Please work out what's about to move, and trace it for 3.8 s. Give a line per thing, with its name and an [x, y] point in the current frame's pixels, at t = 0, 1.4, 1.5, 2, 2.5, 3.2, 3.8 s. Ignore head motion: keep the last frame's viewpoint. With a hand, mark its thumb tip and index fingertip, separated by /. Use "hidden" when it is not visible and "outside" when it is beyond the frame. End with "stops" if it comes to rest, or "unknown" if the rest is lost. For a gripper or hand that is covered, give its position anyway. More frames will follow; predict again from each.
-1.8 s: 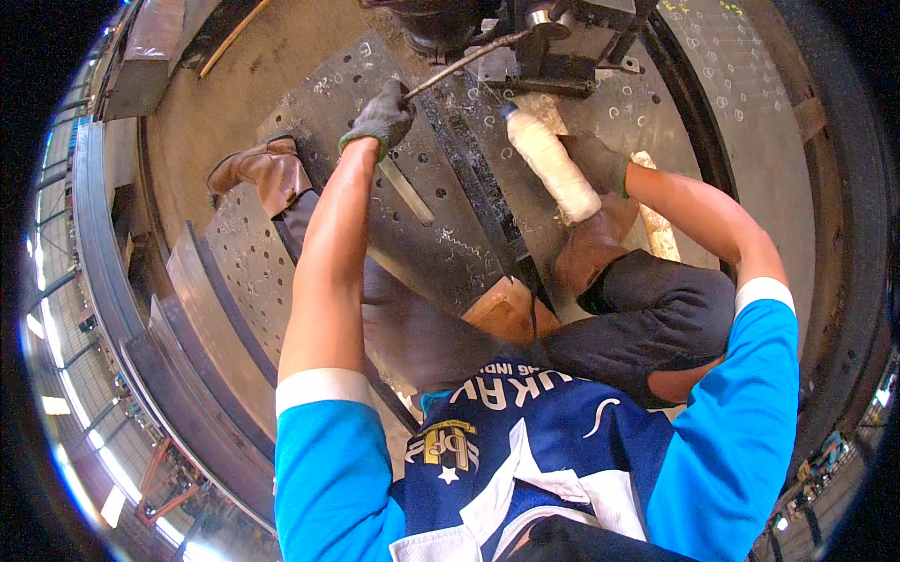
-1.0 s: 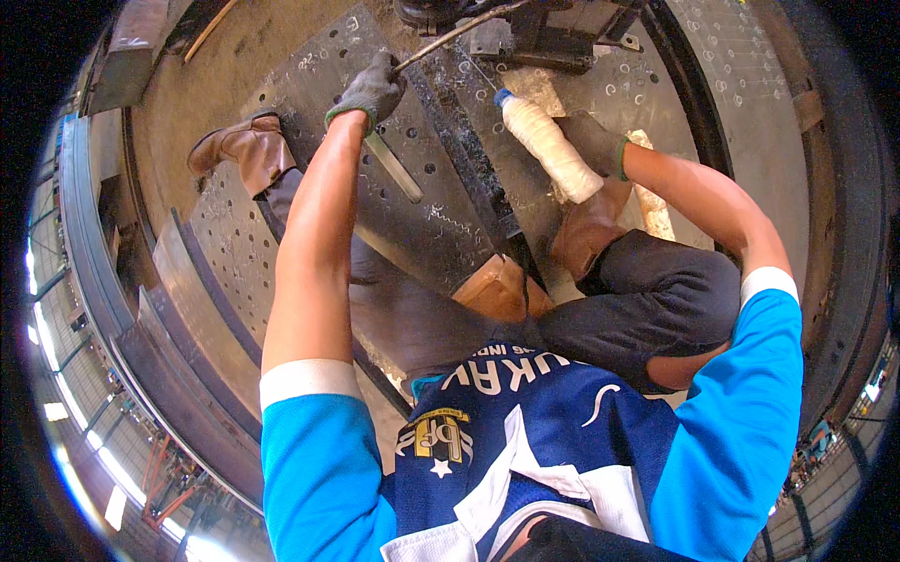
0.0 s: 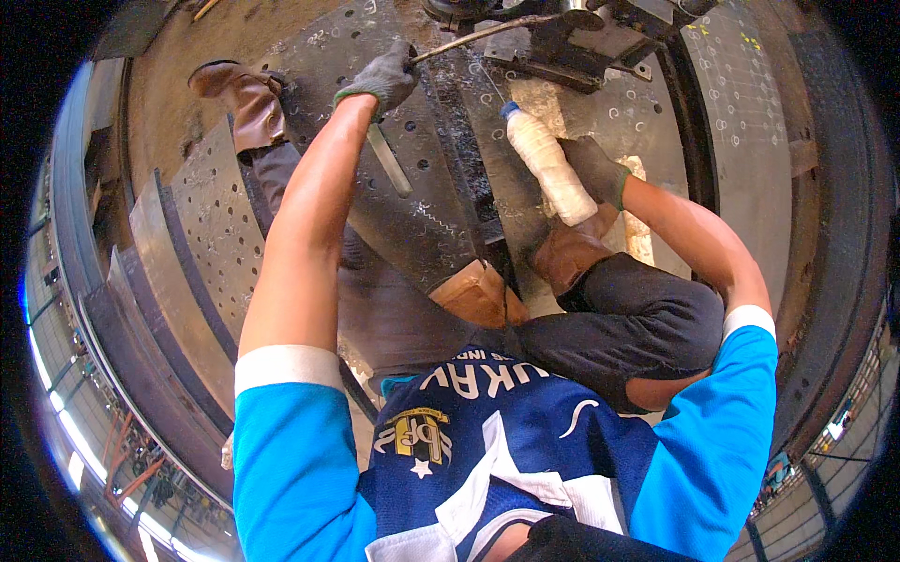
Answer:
red and black magnetic drill with feed handles: [579, 22] hidden hidden hidden hidden [470, 21] [463, 21]
right hand: [550, 163]/[539, 154] [556, 170]/[548, 152] [555, 167]/[547, 148] [550, 158]/[541, 141] [540, 135]/[523, 134] [541, 127]/[524, 117] [540, 123]/[524, 110]

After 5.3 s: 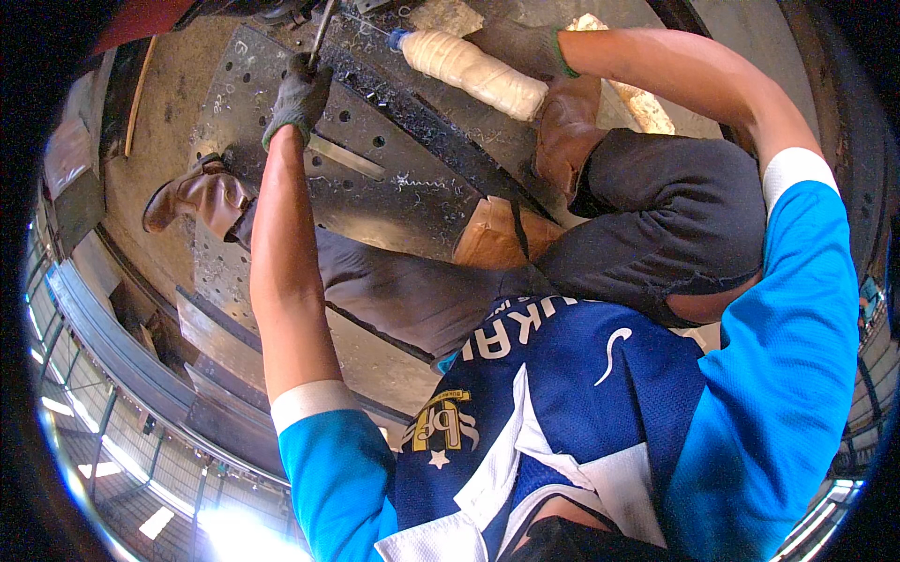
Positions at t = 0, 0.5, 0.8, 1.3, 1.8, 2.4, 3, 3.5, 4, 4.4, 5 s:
plastic bottle with blue cap: [470, 72] [471, 71] [477, 68] [486, 62] [489, 57] [490, 58] [484, 61] [482, 59] [488, 58] stops
red and black magnetic drill with feed handles: [326, 7] [333, 13] outside outside outside stops
left hand: [329, 69]/[312, 64] [333, 65]/[319, 61] [338, 61]/[325, 58] [343, 59]/[334, 53] [345, 57]/[336, 51] [347, 56]/[339, 53] [350, 56]/[341, 52] [352, 51]/[342, 49] stops
right hand: [445, 62]/[424, 44] [452, 69]/[432, 49] [473, 72]/[450, 52] [489, 63]/[471, 59] [497, 64]/[480, 48] [500, 72]/[485, 50] [482, 59]/[468, 59] [491, 57]/[471, 52] [491, 61]/[476, 58] [493, 58]/[477, 55] [507, 71]/[484, 51]

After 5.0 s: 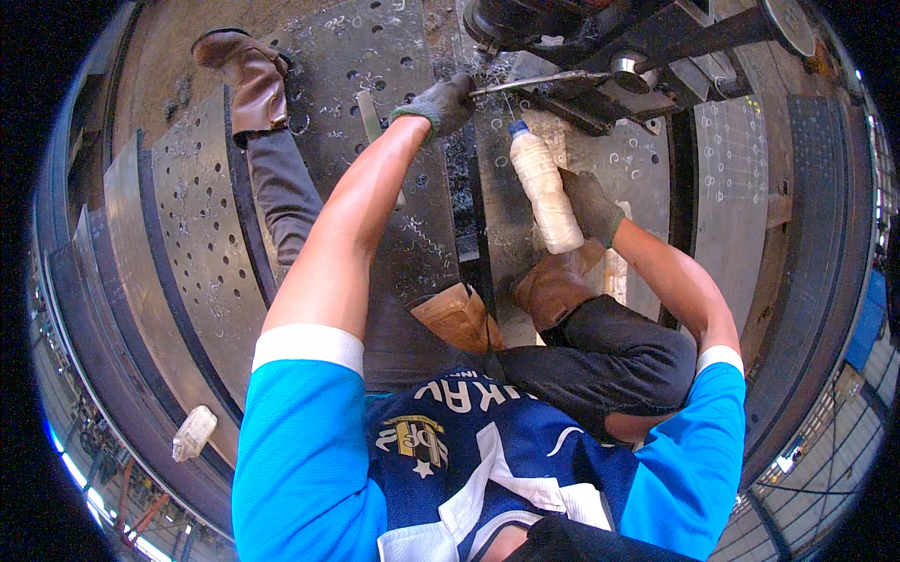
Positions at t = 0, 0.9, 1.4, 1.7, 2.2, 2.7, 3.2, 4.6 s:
plastic bottle with blue cap: [544, 188] [540, 182] [544, 187] [545, 185] [613, 204] [666, 236] [654, 263] [669, 273]
red and black magnetic drill with feed handles: [627, 59] [628, 58] [628, 58] [628, 58] [568, 62] [550, 31] [569, 22] [589, 51]
left hand: [469, 102]/[466, 89] [474, 105]/[470, 87] [476, 104]/[469, 88] [475, 106]/[470, 91] [465, 106]/[461, 88] [473, 120]/[463, 105] outside [797, 230]/[807, 188]
right hand: [549, 203]/[545, 178] [550, 199]/[543, 171] [551, 189]/[539, 178] [548, 196]/[537, 175] [586, 204]/[582, 181] [643, 217]/[643, 208] [637, 245]/[637, 237] [693, 166]/[699, 154]

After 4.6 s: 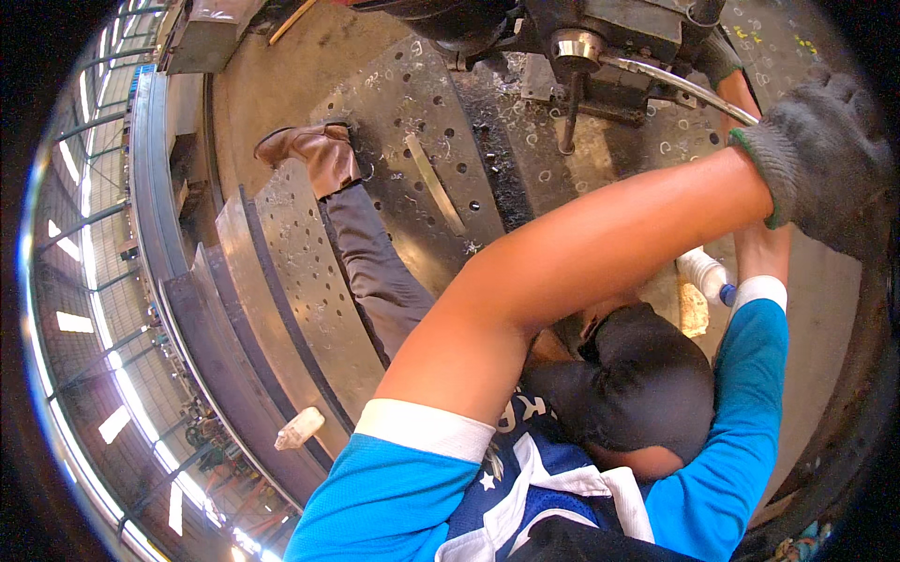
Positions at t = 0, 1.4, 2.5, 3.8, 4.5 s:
red and black magnetic drill with feed handles: [577, 39] [605, 86] [648, 58] [639, 97] [657, 82]
flat metal strip: [436, 185] [447, 178] [452, 91] [495, 128] [503, 131]
right hand: [748, 136]/[756, 119] [683, 152]/[688, 135] [686, 148]/[680, 140] [684, 149]/[682, 136] [687, 153]/[682, 147]

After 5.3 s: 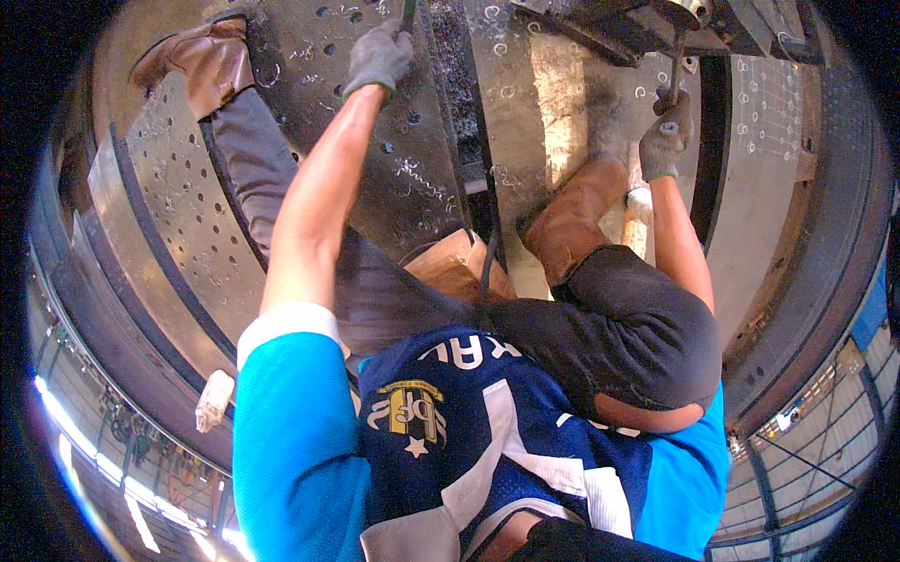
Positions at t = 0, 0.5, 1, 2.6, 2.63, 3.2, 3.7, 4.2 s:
red and black magnetic drill with feed handles: [669, 17] [652, 18] [668, 21] [669, 90] [667, 91] [655, 91] [661, 109] [688, 142]
flat metal strip: [408, 14] [378, 52] [360, 63] stops
left hand: [411, 41]/[408, 27] [383, 66]/[372, 60] unknown
right hand: [668, 100]/[659, 94] [673, 111]/[671, 100] [728, 138]/[731, 120] [784, 203]/[790, 172] [787, 200]/[791, 168] [786, 201]/[789, 171] [804, 205]/[807, 181] [808, 186]/[795, 164]

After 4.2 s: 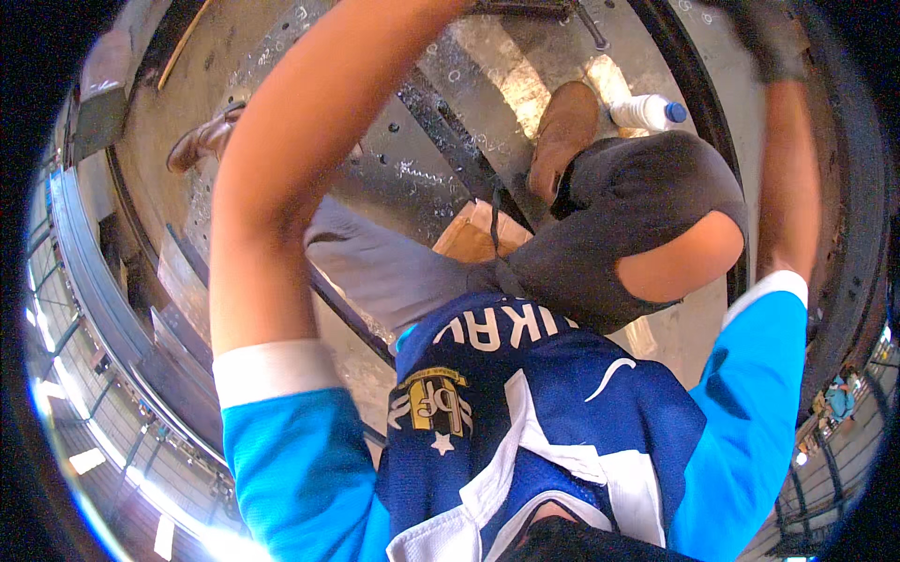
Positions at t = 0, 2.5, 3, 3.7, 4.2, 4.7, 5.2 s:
plastic bottle with blue cap: [648, 112] [648, 112] [648, 112] [648, 112] [648, 112] [609, 76] outside
red and black magnetic drill with feed handles: [541, 6] hidden [519, 1] outside outside outside outside
right hand: outside [683, 21]/outside [684, 6]/outside outside [726, 111]/[718, 84] [643, 82]/[645, 79] outside

